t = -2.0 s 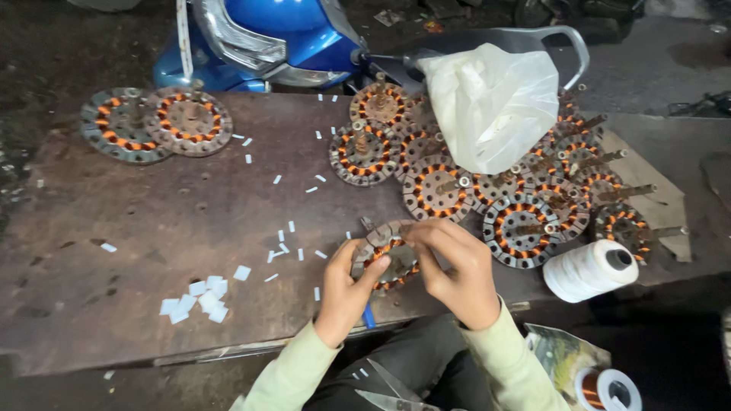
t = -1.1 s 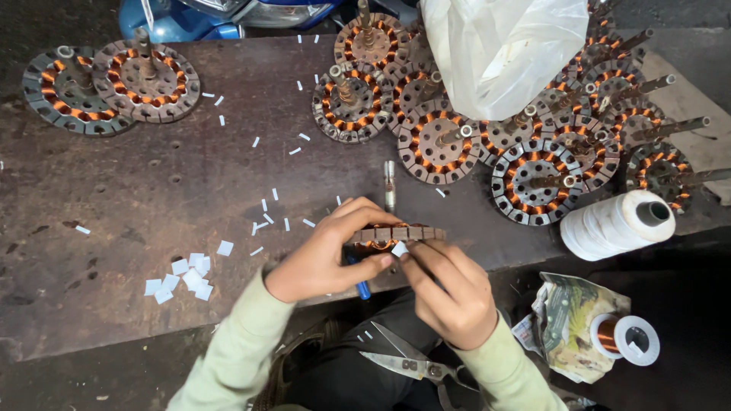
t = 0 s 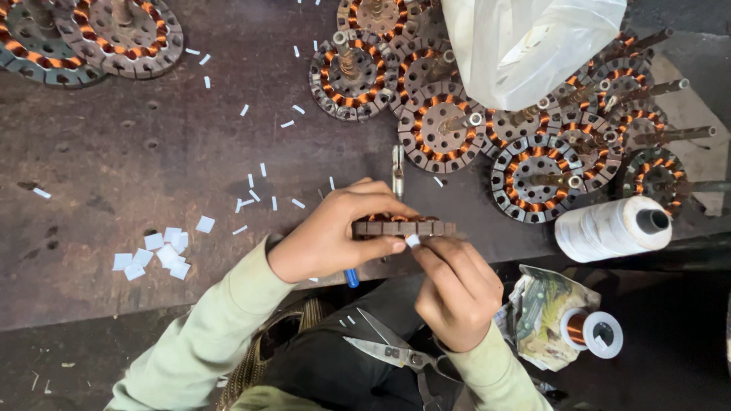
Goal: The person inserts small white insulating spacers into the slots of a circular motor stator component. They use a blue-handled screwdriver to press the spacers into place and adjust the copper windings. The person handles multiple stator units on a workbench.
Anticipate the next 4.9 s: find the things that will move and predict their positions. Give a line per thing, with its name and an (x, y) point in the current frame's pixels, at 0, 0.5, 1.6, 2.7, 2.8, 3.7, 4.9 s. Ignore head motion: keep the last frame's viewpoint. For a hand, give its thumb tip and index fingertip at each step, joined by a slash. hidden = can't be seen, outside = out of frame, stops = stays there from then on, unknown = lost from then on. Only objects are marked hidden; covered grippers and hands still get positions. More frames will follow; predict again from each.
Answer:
copper-wound motor stator with shaft: (403, 228) (414, 220) (399, 258) (385, 218) (389, 220) (407, 214) (411, 220)
blue-handled screwdriver: (351, 274) (351, 274) (351, 274) (351, 274) (351, 274) (377, 274) (497, 222)
small white insulating spacer: (412, 241) (424, 228) (408, 264) hidden hidden hidden hidden
left hand: (399, 250)/(414, 218) (409, 237)/(426, 209) (393, 288)/(401, 255) (382, 238)/(388, 202) (388, 236)/(385, 203) (416, 227)/(404, 198) (429, 232)/(411, 205)
right hand: (432, 268)/(424, 246) (427, 269)/(420, 242) (412, 282)/(427, 260) (400, 243)/(401, 227) (405, 248)/(402, 226) (387, 285)/(398, 282) (518, 203)/(559, 202)

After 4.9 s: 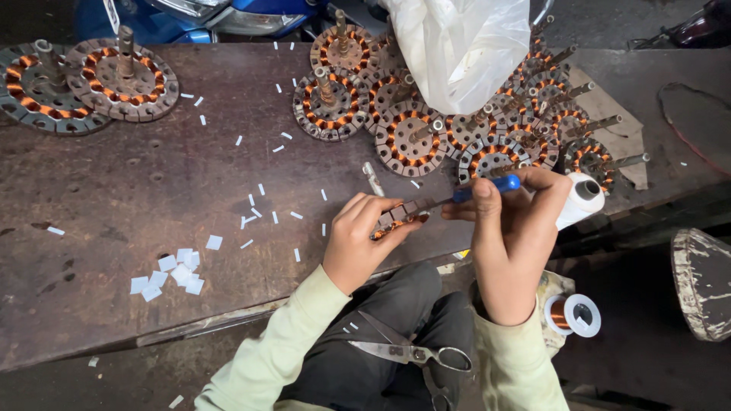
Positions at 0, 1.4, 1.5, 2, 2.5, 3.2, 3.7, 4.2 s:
blue-handled screwdriver: (466, 194) (410, 228) (416, 228) (443, 231) (401, 280) (311, 251) (267, 238) (267, 238)
left hand: (414, 227)/(394, 205) (405, 228)/(400, 203) (407, 225)/(408, 206) (411, 237)/(403, 214) (412, 220)/(397, 197) (417, 227)/(401, 204) (398, 232)/(385, 206) (395, 231)/(386, 205)
right hand: (481, 182)/(511, 178) (410, 231)/(412, 217) (384, 265)/(372, 238) (453, 237)/(462, 221) (411, 287)/(441, 281) (229, 257)/(230, 239) (272, 250)/(263, 237) (429, 226)/(428, 217)

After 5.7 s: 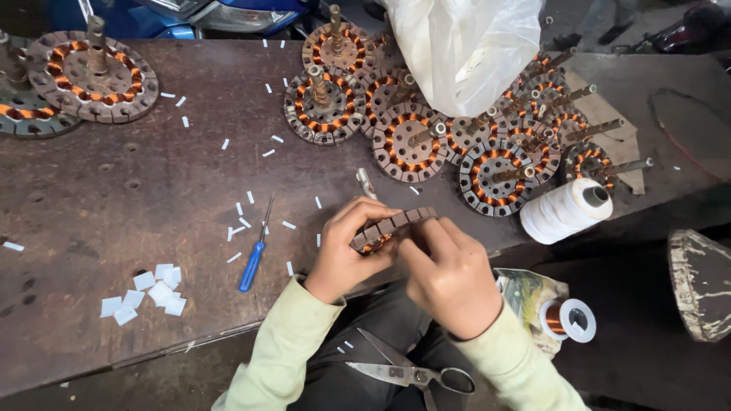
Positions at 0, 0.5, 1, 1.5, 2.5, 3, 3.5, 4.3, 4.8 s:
copper-wound motor stator with shaft: (393, 228) (387, 242) (389, 276) (405, 214) (401, 225) (407, 222) (423, 216) (422, 221) (407, 223)
small white insulating spacer: hidden (404, 247) (399, 271) hidden hidden hidden hidden hidden hidden
small white insulating spacer: hidden hidden hidden hidden hidden hidden hidden (228, 300) (296, 275)
left hand: (393, 245)/(393, 216) (405, 256)/(393, 225) (395, 292)/(392, 262) (402, 229)/(401, 203) (399, 238)/(396, 213) (401, 236)/(395, 212) (418, 228)/(418, 199) (422, 233)/(418, 206) (405, 234)/(401, 209)
right hand: (418, 265)/(410, 249) (391, 267)/(407, 213) (393, 298)/(410, 260) (357, 275)/(353, 247) (423, 250)/(423, 228) (424, 252)/(419, 224) (201, 287)/(194, 272) (238, 297)/(224, 289) unknown

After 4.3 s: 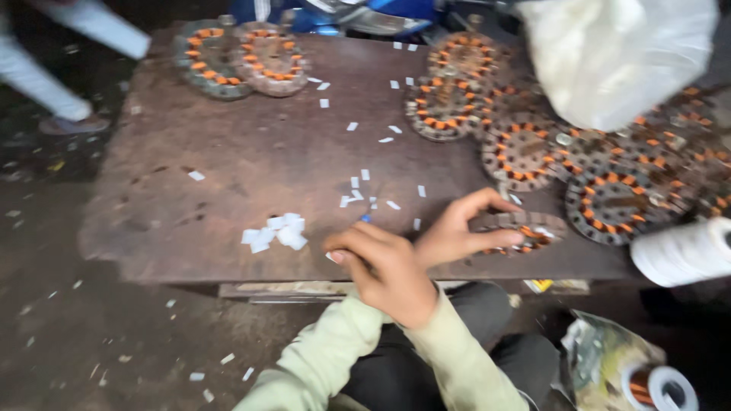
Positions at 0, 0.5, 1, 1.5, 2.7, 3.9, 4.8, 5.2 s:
copper-wound motor stator with shaft: (517, 232) (501, 230) (497, 232) (497, 231) (506, 243) (504, 238) (502, 281) (482, 236)
small white insulating spacer: (332, 257) (393, 250) (457, 243) (524, 236) (519, 249) (511, 245) (508, 278) hidden
left hand: (515, 243)/(515, 217) (498, 239)/(498, 216) (494, 241)/(493, 217) (495, 244)/(495, 220) (506, 262)/(499, 239) (511, 257)/(499, 229) (503, 295)/(502, 268) (484, 249)/(487, 213)

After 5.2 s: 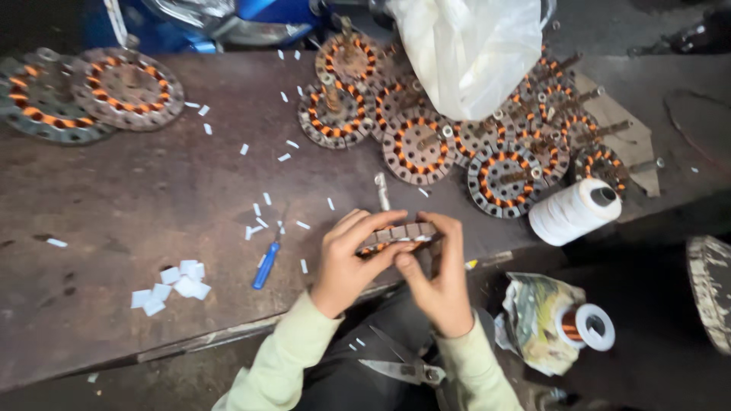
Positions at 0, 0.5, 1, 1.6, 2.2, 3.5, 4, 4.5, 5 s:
blue-handled screwdriver: (273, 248) (273, 248) (279, 234) (446, 230) (416, 227) (462, 215) (451, 207) (336, 241) (238, 255)
left hand: (402, 249)/(397, 214) (395, 232)/(383, 207) (399, 239)/(382, 212) (404, 243)/(393, 217) (398, 245)/(389, 223) (399, 244)/(387, 223) (398, 244)/(386, 223) (374, 233)/(376, 218) (405, 240)/(394, 220)
right hand: (399, 255)/(421, 216) (402, 235)/(431, 201) (260, 276)/(240, 266) (450, 231)/(504, 203) (418, 233)/(442, 200) (469, 209)/(494, 161) (452, 199)/(476, 156) (332, 248)/(329, 210) (228, 305)/(232, 297)

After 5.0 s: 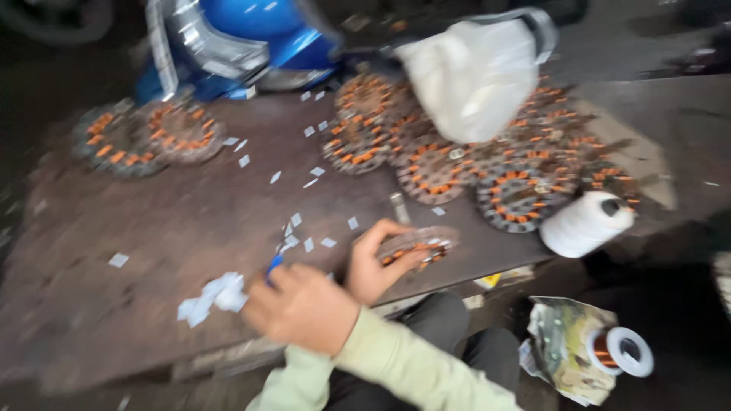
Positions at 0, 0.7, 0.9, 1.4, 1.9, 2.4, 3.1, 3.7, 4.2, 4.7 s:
copper-wound motor stator with shaft: (417, 247) (427, 245) (412, 247) (402, 243) (398, 241) (397, 243) (406, 246) (408, 249) stops
small white insulating spacer: hidden hidden hidden hidden hidden (215, 269) (427, 242) (420, 254) (425, 247) (429, 245)
left hand: (423, 256)/(412, 238) (430, 255)/(416, 235) (414, 255)/(402, 237) (404, 249)/(391, 232) (399, 245)/(387, 230) (398, 249)/(386, 233) (399, 254)/(398, 234) (405, 256)/(404, 239) (415, 258)/(410, 238) (414, 257)/(410, 238)
right hand: (262, 315)/(265, 308) (237, 310)/(222, 300) (224, 313)/(213, 297) (210, 295)/(199, 279) (208, 286)/(205, 274) (237, 278)/(233, 271) (444, 258)/(440, 248) (444, 270)/(431, 260) (449, 276)/(436, 259) (457, 263)/(447, 248)

